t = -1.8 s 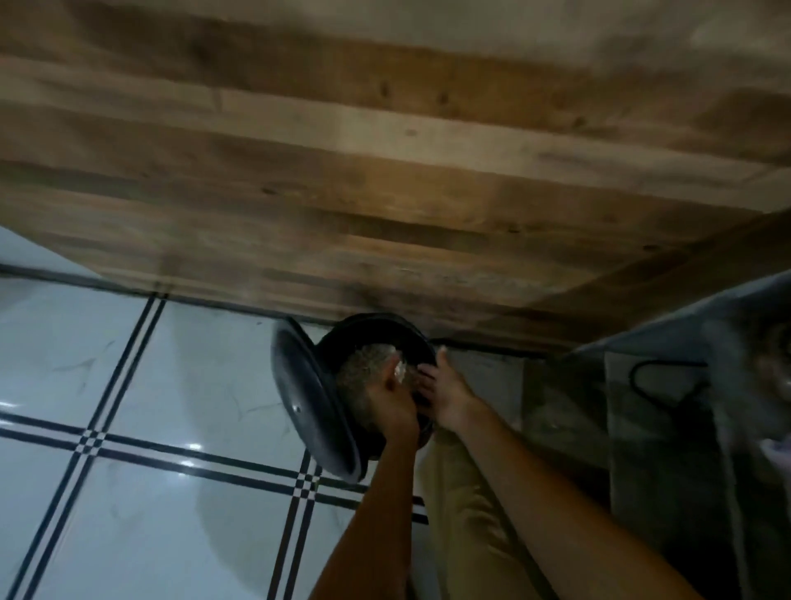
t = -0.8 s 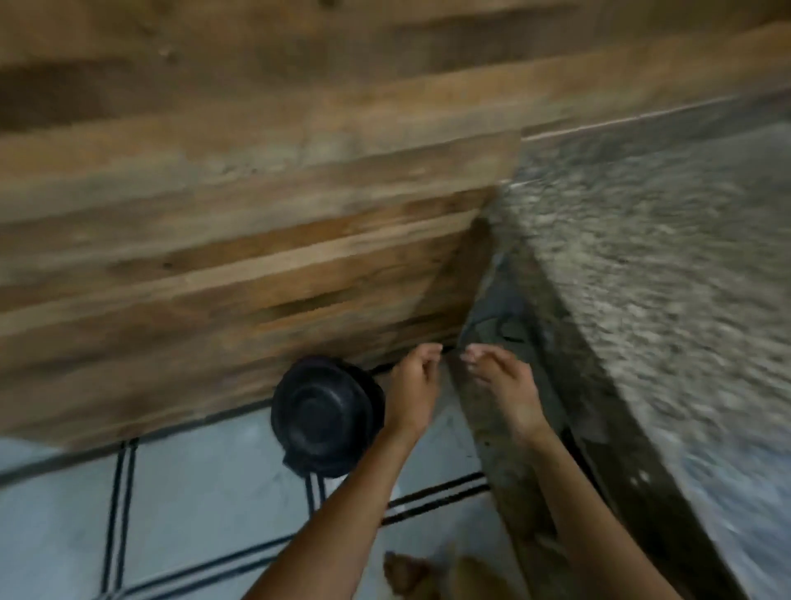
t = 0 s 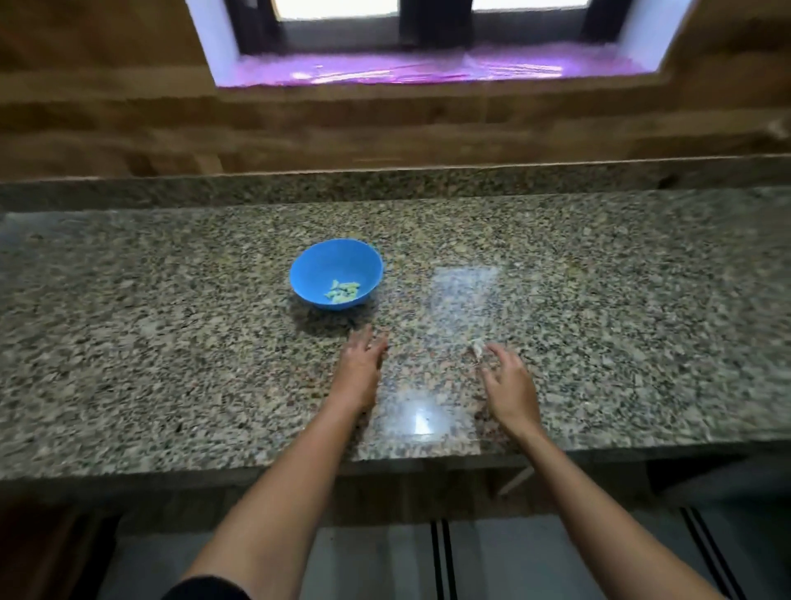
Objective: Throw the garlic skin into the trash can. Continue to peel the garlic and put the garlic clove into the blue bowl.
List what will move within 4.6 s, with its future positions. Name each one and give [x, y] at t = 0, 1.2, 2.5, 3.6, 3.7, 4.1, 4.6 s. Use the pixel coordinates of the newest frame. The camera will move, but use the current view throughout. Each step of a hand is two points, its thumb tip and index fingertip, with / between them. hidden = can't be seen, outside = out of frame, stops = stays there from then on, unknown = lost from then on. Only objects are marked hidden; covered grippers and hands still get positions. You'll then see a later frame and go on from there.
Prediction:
garlic clove: hidden [426, 340] [412, 356] [418, 348] [419, 349] stops
left hand: [368, 363]/[382, 332] [424, 343]/[426, 332] [413, 356]/[412, 354] [410, 344]/[413, 347] [414, 345]/[415, 350] [411, 346]/[414, 352] [401, 361]/[404, 354]
right hand: [484, 365]/[488, 343] [428, 335]/[426, 335] [413, 352]/[412, 353] [417, 348]/[411, 353] [414, 348]/[411, 355] [416, 343]/[416, 352] [420, 350]/[419, 358]

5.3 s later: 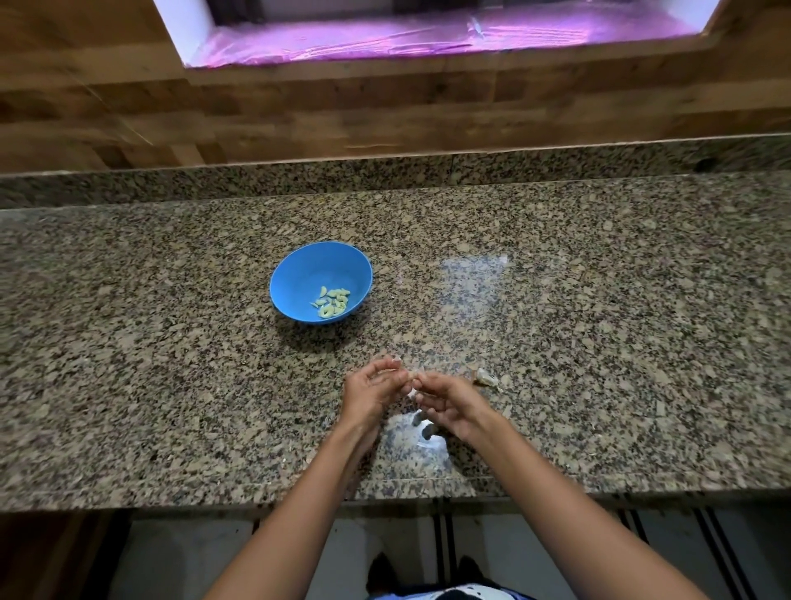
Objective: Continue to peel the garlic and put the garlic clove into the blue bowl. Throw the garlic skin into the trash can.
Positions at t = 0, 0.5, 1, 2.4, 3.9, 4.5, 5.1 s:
left hand: [407, 377]/[400, 363] [370, 374]/[375, 361] [428, 376]/[416, 392] [341, 432]/[351, 431] outside outside outside
right hand: [417, 382]/[410, 381] [439, 393]/[432, 402] [469, 401]/[461, 409] [392, 401]/[386, 413] outside outside outside

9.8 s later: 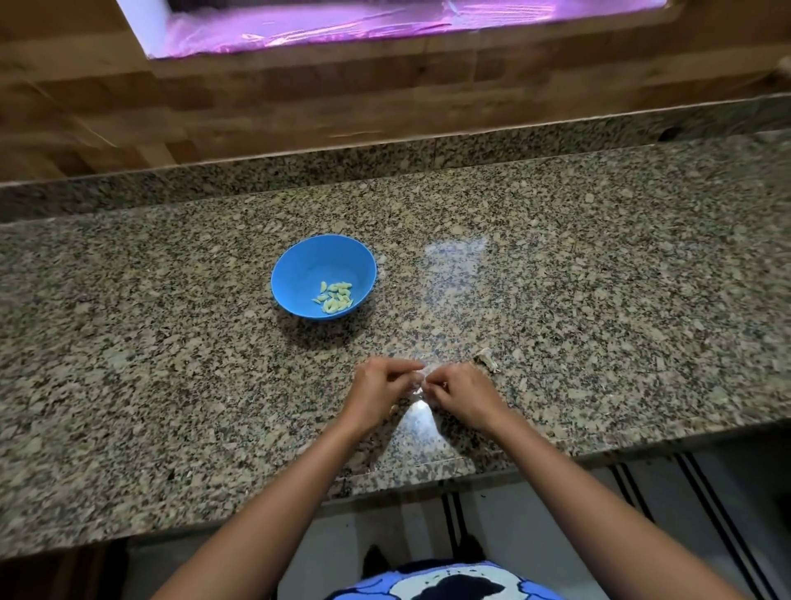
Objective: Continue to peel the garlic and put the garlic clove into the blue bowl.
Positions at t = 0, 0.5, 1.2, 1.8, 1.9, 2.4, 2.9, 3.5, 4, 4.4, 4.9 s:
garlic clove: [421, 375] [435, 369] [439, 364] [424, 362] [425, 360] [421, 359] [424, 361] [427, 355] hidden hidden hidden
left hand: [418, 375]/[422, 362] [433, 367]/[437, 360] [438, 370]/[442, 356] [421, 366]/[423, 356] [421, 364]/[421, 357] [416, 358]/[422, 356] [415, 359]/[421, 357] [421, 363]/[427, 354] [356, 357]/[355, 348] [449, 361]/[440, 333] [396, 453]/[409, 434]
right hand: [424, 385]/[427, 397] [433, 372]/[430, 370] [436, 369]/[429, 371] [433, 363]/[430, 367] [432, 364]/[428, 350] [424, 359]/[423, 350] [425, 364]/[420, 361] [426, 361]/[421, 359] [469, 361]/[460, 367] [500, 363]/[498, 372] [434, 390]/[433, 391]

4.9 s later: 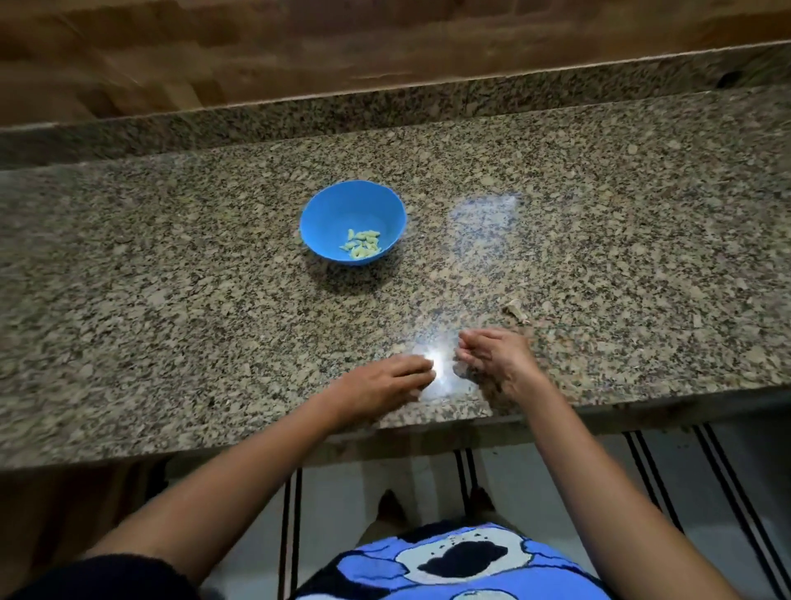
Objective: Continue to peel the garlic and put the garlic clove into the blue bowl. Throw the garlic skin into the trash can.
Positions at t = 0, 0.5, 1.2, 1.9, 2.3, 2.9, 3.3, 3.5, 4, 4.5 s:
left hand: [421, 394]/[433, 378] [325, 393]/[328, 386] outside outside outside outside outside outside [372, 312]/[370, 304] [376, 312]/[379, 302]
right hand: [461, 336]/[459, 338] [405, 375]/[400, 369] outside outside outside outside outside outside [433, 305]/[425, 288] [499, 311]/[524, 289]

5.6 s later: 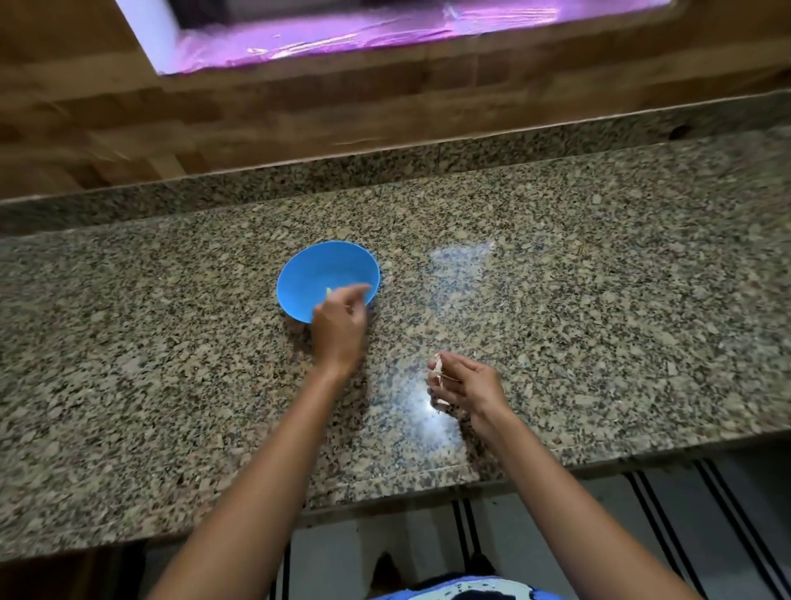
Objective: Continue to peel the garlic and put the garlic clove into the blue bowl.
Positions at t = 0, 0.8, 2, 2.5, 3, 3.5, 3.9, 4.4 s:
partial garlic bulb with stem: [438, 369] [430, 375] hidden [482, 375] [482, 375] hidden hidden hidden
left hand: [363, 298]/[365, 285] [426, 368]/[432, 372] [408, 363]/[411, 356] [400, 375]/[402, 388] [393, 360]/[393, 381] [416, 378]/[416, 361] [416, 369]/[411, 348] [413, 378]/[404, 345]
right hand: [439, 357]/[434, 356] [439, 366]/[436, 362] [413, 370]/[412, 374] [406, 369]/[406, 377] [409, 372]/[405, 369] [424, 376]/[423, 388] [424, 373]/[414, 377] [416, 376]/[412, 381]

